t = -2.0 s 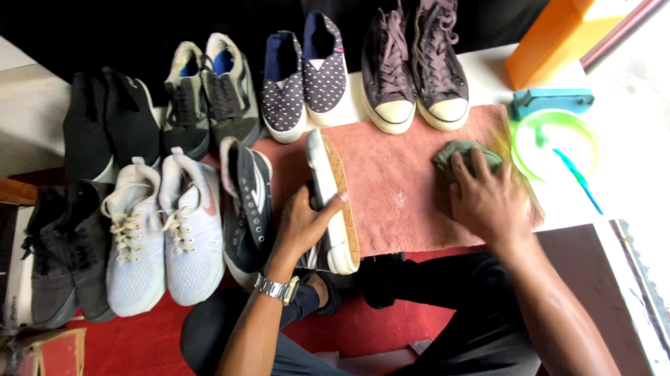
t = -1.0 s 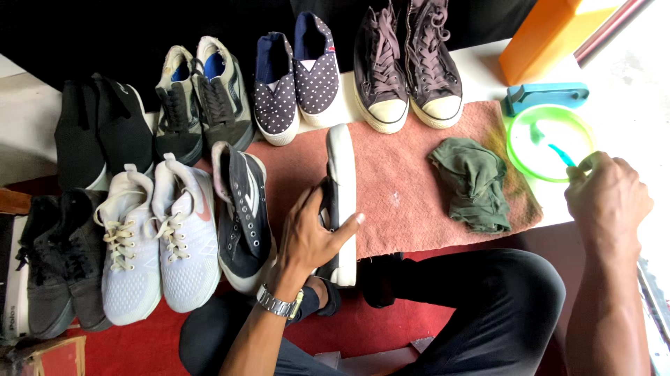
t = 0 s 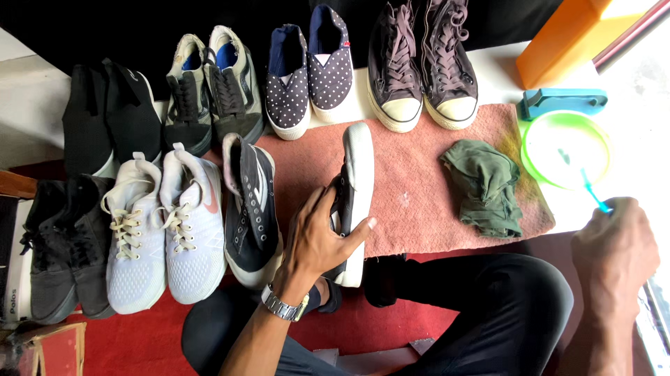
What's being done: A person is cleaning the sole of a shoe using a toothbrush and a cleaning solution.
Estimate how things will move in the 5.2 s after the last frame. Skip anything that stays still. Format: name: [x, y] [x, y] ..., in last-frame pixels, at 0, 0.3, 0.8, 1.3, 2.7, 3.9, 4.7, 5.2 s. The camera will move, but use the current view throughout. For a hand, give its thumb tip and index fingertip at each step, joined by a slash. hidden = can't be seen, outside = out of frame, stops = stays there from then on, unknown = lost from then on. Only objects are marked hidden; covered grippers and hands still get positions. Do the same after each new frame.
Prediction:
black canvas sneaker with tan sole: [354, 204] [348, 204] [335, 195] [345, 216] [364, 223] [344, 207] [352, 205] [348, 202]
blue toothbrush: [586, 183] [580, 180] [587, 174] [502, 167] [425, 142] [416, 188] [430, 185] [393, 206]
left hand: [373, 221]/[343, 189] [369, 216]/[342, 191] [352, 196]/[336, 190] [362, 213]/[346, 203] [355, 244]/[338, 222] [294, 234]/[288, 186] [342, 238]/[300, 196] [337, 233]/[298, 191]
right hand: [603, 215]/[606, 211] [597, 212]/[602, 207] [601, 208]/[605, 199] [514, 164]/[496, 174] [435, 143]/[437, 162] [432, 216]/[425, 207] [443, 210]/[432, 211] [409, 228]/[408, 227]

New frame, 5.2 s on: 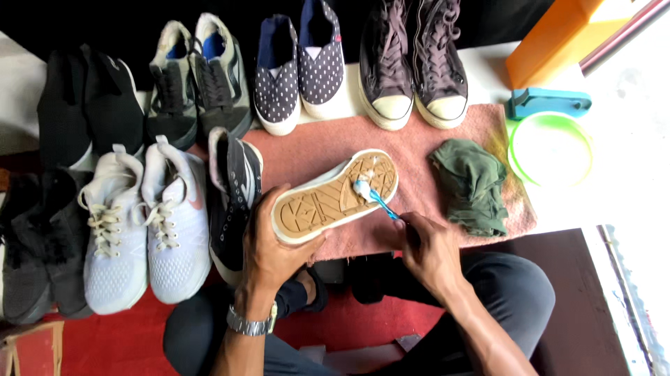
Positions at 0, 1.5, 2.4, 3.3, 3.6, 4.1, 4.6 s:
blue toothbrush: [381, 203] [394, 187] [398, 189] [405, 177] [406, 181] [390, 199] [387, 198]
right hand: [396, 225]/[396, 224] [404, 205]/[406, 201] [405, 209]/[409, 208] [419, 203]/[423, 213] [417, 205]/[422, 213] [403, 225]/[408, 234] [399, 224]/[405, 235]

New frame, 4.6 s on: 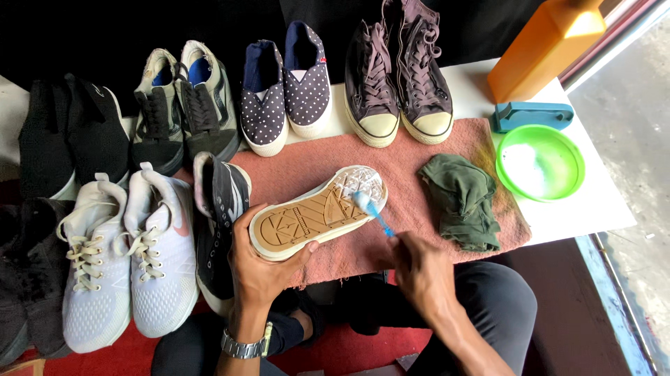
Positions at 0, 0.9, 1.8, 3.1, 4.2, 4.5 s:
blue toothbrush: [378, 217] [374, 222] [372, 219] [385, 201] [379, 197] [386, 199]
right hand: [391, 243]/[398, 254] [389, 250]/[398, 259] [387, 247]/[389, 249] [398, 226]/[402, 227] [393, 230]/[399, 229] [401, 225]/[403, 225]

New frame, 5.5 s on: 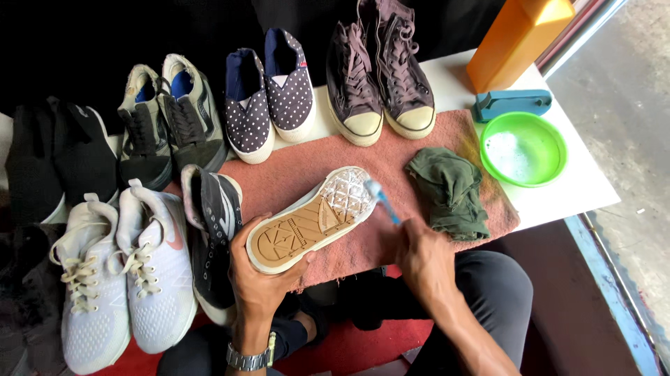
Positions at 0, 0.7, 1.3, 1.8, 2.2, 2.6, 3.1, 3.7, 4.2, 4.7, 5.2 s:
blue toothbrush: [386, 206] [374, 216] [375, 216] [374, 210] [364, 209] [359, 200] [336, 223] [346, 234] [358, 217] [360, 217] [346, 232]
left hand: [311, 254]/[258, 221] [312, 257]/[259, 222] [312, 259]/[260, 222] [323, 261]/[263, 237] [321, 258]/[260, 236] [316, 253]/[255, 229] stops
right hand: [403, 234]/[410, 242] [386, 244]/[396, 250] [387, 243]/[397, 252] [384, 232]/[397, 243] [380, 231]/[389, 238] [378, 223]/[380, 223] [356, 244]/[360, 244] [366, 260]/[374, 261] [379, 245]/[381, 249] [379, 241]/[385, 247] [367, 257]/[369, 259]

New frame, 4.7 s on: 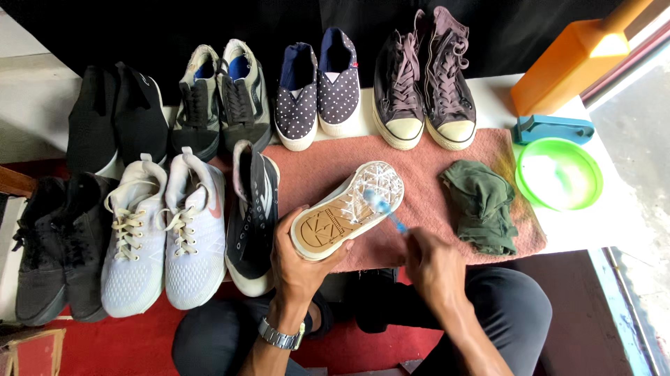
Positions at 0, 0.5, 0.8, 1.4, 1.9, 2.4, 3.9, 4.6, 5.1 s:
blue toothbrush: [392, 215] [375, 227] [376, 227] [377, 215] [530, 183] [576, 174] [585, 181] [579, 205] [456, 203]
right hand: [407, 240]/[412, 247] [393, 254]/[394, 257] [403, 254]/[401, 257] [401, 243]/[401, 239] [544, 215]/[540, 240] [588, 192]/[599, 205] [610, 201]/[603, 208] [591, 232]/[590, 237] [478, 227]/[460, 242]

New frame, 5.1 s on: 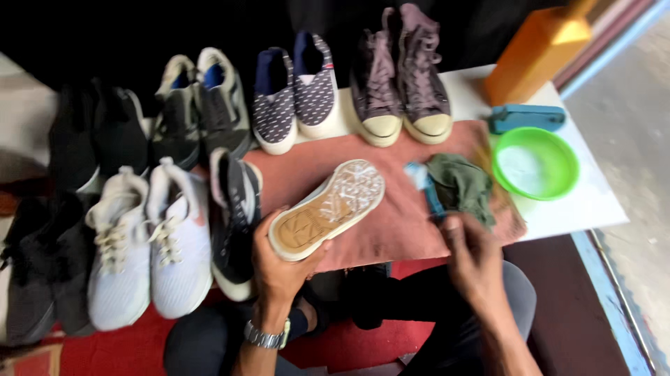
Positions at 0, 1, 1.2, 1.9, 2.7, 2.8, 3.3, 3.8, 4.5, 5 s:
blue toothbrush: [430, 193] [357, 210] [359, 223] [363, 213] [336, 237] [349, 220] [328, 240] [308, 254] [334, 235] [321, 248]
right hand: [452, 216]/[437, 231] [371, 236]/[373, 238] [375, 241]/[374, 241] [380, 236]/[380, 240] [356, 261]/[361, 266] [366, 246]/[368, 248] [349, 265]/[352, 269] [329, 281]/[333, 279] [353, 259]/[357, 259] [343, 276]/[347, 276]

